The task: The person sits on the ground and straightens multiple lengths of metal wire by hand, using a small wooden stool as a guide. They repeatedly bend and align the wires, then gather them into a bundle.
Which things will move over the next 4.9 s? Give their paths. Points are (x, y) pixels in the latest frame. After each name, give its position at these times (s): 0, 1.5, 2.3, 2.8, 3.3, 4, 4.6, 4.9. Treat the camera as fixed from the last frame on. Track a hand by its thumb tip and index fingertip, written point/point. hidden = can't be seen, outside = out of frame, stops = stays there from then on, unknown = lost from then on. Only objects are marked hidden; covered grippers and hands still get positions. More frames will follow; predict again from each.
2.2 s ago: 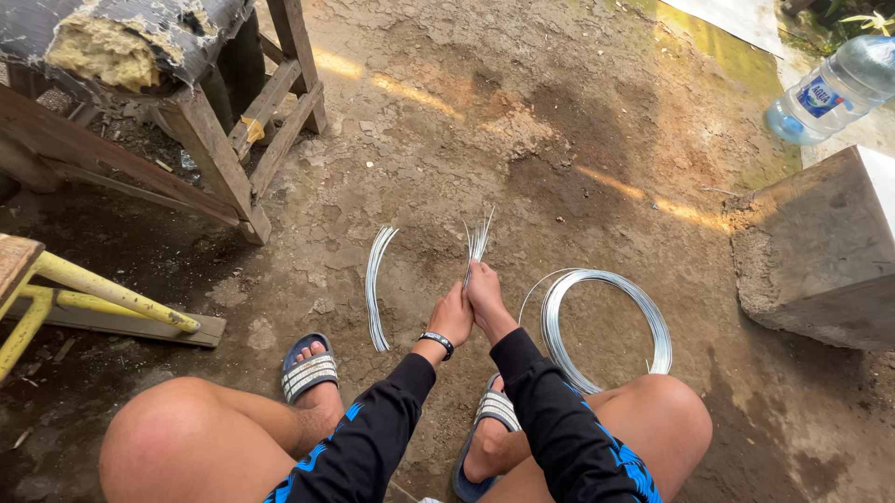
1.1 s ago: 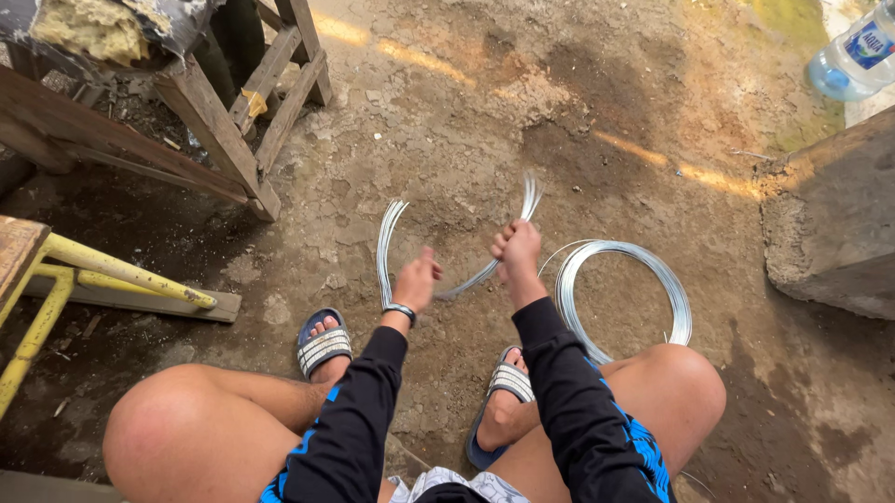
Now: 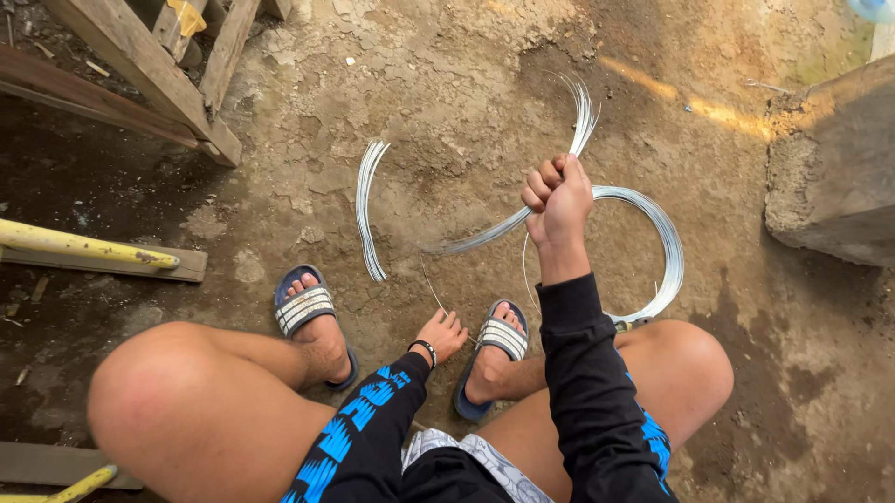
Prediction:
bundle of long silver wires: (543, 200) (433, 182) (434, 178) (436, 178) (384, 148) outside outside outside
left hand: (458, 337)/(466, 328) (422, 169)/(426, 166) (432, 174)/(447, 193) (441, 176)/(457, 188) (374, 122)/(391, 140) outside outside unknown
right hand: (572, 152)/(561, 167) (433, 199)/(426, 200) (438, 201)/(425, 196) (441, 193)/(429, 196) (411, 205)/(419, 219) (86, 160)/(153, 206) outside outside

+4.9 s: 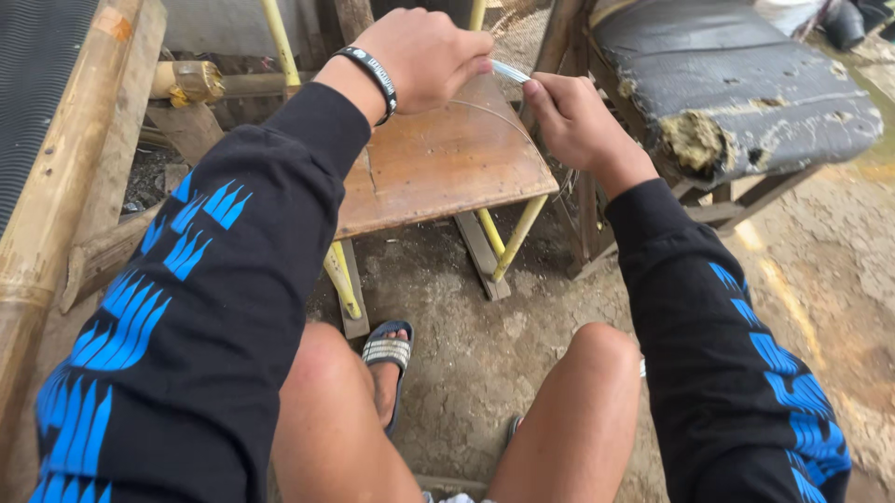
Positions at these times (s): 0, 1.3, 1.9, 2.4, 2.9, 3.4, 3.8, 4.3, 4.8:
bundle of long silver wires: (503, 70) (454, 79) (451, 85) (443, 82) (446, 80) (445, 80) (438, 73) (435, 39) (430, 52)
left hand: (488, 65)/(470, 61) (433, 85)/(429, 66) (428, 79)/(423, 74) (429, 87)/(418, 81) (425, 80)/(414, 75) (422, 78)/(413, 74) (424, 76)/(414, 73) (414, 44)/(400, 43) (412, 52)/(395, 48)
right hand: (522, 85)/(539, 109) (473, 107)/(490, 122) (472, 123)/(485, 137) (445, 96)/(450, 94) (463, 100)/(479, 119) (467, 115)/(473, 127) (455, 91)/(449, 83) (467, 61)/(471, 73) (457, 78)/(463, 86)

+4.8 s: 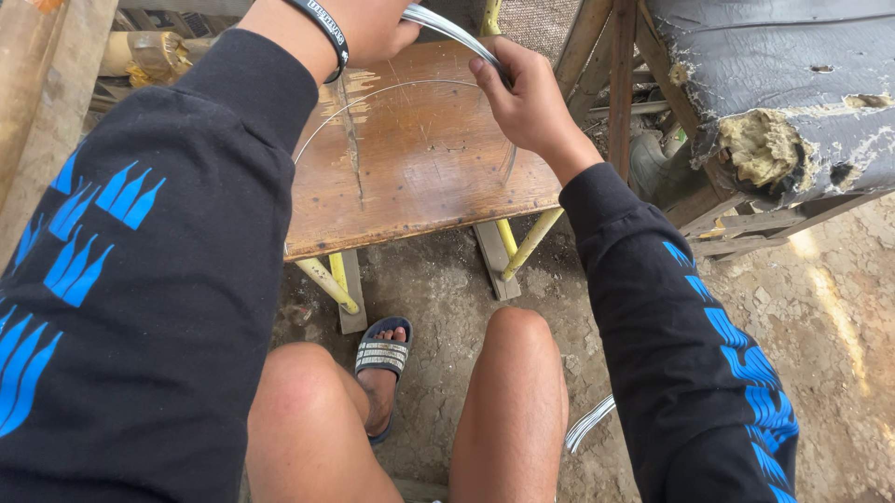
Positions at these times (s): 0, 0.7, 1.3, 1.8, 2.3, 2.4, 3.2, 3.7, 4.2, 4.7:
bundle of long silver wires: (441, 24) (440, 31) (445, 46) (432, 41) (452, 45) (456, 47) (449, 43) (440, 37) (452, 26) (454, 37)
left hand: (417, 22)/(397, 15) (405, 31)/(394, 11) (409, 61)/(396, 22) (368, 9)/(366, 35) (382, 30)/(369, 37) (384, 26)/(371, 31) (393, 24)/(376, 32) (400, 27)/(374, 30) outside outside
right hand: (472, 62)/(480, 72) (474, 77)/(492, 98) (483, 81)/(498, 112) (482, 84)/(494, 112) (485, 90)/(497, 122) (487, 91)/(501, 124) (480, 89)/(482, 105) (471, 59)/(490, 95) (482, 57)/(498, 95) (468, 66)/(485, 94)

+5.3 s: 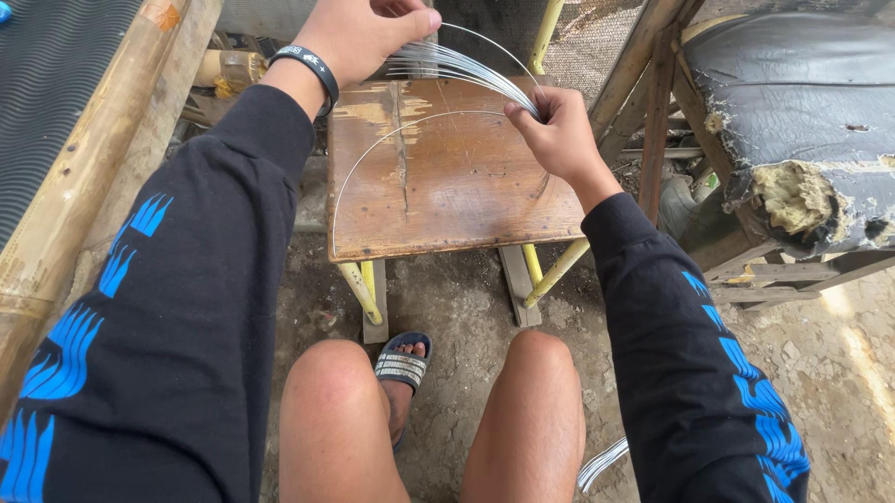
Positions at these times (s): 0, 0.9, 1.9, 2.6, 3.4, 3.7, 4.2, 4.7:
left hand: (431, 20)/(425, 26) (439, 22)/(428, 43) (456, 39)/(442, 41) (460, 29)/(448, 35) (465, 36)/(458, 35) (465, 54)/(449, 27) (450, 58)/(447, 47) (442, 55)/(437, 45)
right hand: (508, 105)/(524, 130) (521, 95)/(537, 121) (509, 108)/(523, 130) (512, 100)/(518, 121) (514, 99)/(521, 116) (520, 96)/(522, 110) (514, 102)/(534, 124) (510, 102)/(525, 128)

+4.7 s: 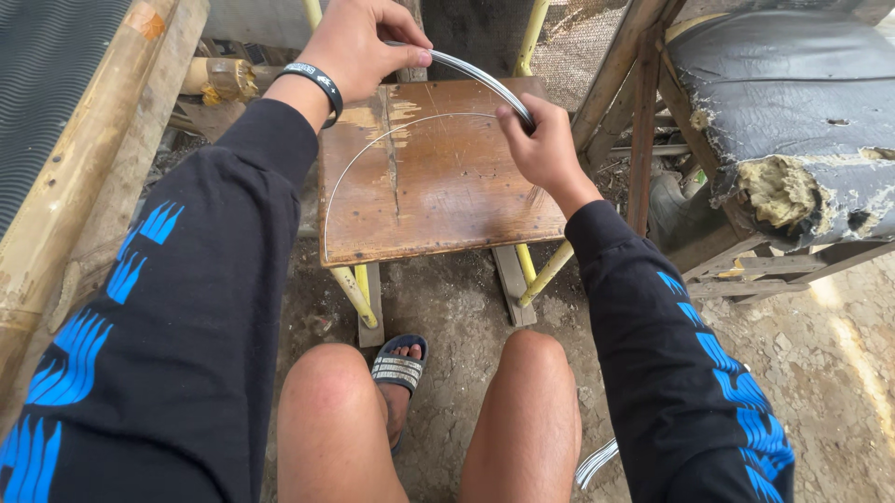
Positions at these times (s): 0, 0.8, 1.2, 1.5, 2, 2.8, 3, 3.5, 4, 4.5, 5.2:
bundle of long silver wires: (496, 87) (501, 83) (498, 86) (496, 87) (482, 84) (444, 179) (443, 184) (442, 192) (442, 156) (442, 131) (463, 116)
left hand: (430, 59)/(425, 49) (418, 55)/(418, 41) (415, 83)/(419, 52) (416, 81)/(415, 56) (474, 107)/(465, 86) (426, 134)/(441, 149) (418, 134)/(431, 146) (412, 130)/(425, 141) (433, 129)/(447, 145) (435, 115)/(451, 130) (472, 114)/(486, 128)
right hand: (499, 104)/(515, 129) (522, 115)/(533, 151) (524, 123)/(534, 158) (524, 124)/(533, 158) (505, 130)/(509, 166) (489, 252)/(458, 243) (478, 264)/(454, 250) (472, 264)/(450, 245) (468, 257)/(456, 248) (453, 187)/(463, 206) (483, 173)/(485, 195)

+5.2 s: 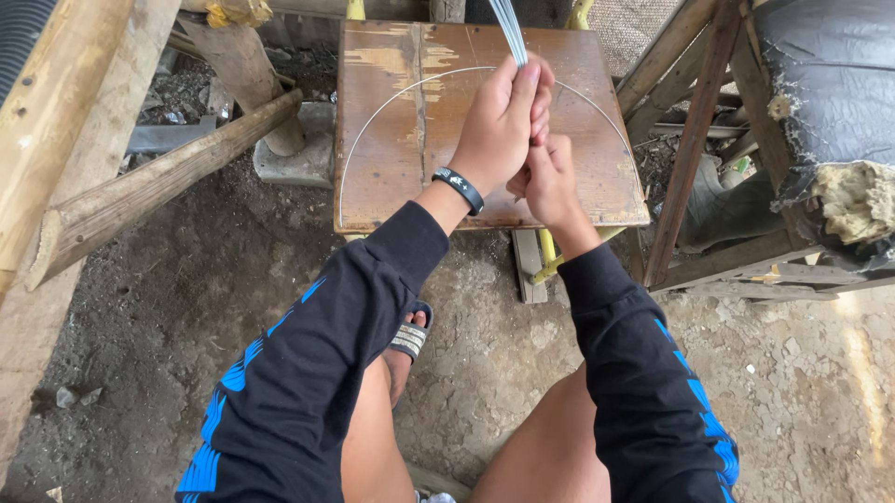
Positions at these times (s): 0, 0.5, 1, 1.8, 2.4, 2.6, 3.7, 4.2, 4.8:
bundle of long silver wires: (523, 70) (543, 91) (537, 85) (571, 198) (576, 243) (564, 235) (536, 214) (536, 219) (512, 198)
left hand: (539, 70)/(553, 90) (557, 93)/(561, 119) (561, 94)/(563, 121) (581, 104)/(592, 138) (604, 178)/(611, 210) (584, 148)/(590, 184) (572, 132)/(568, 162) (586, 157)/(581, 167) (497, 79)/(511, 108)
right hand: (531, 140)/(530, 167) (532, 156)/(529, 176) (535, 159)/(526, 179) (560, 292)/(554, 309) (561, 310)/(559, 325) (561, 321)/(549, 325) (526, 278)/(512, 308) (517, 279)/(504, 310) (529, 289)/(522, 318)

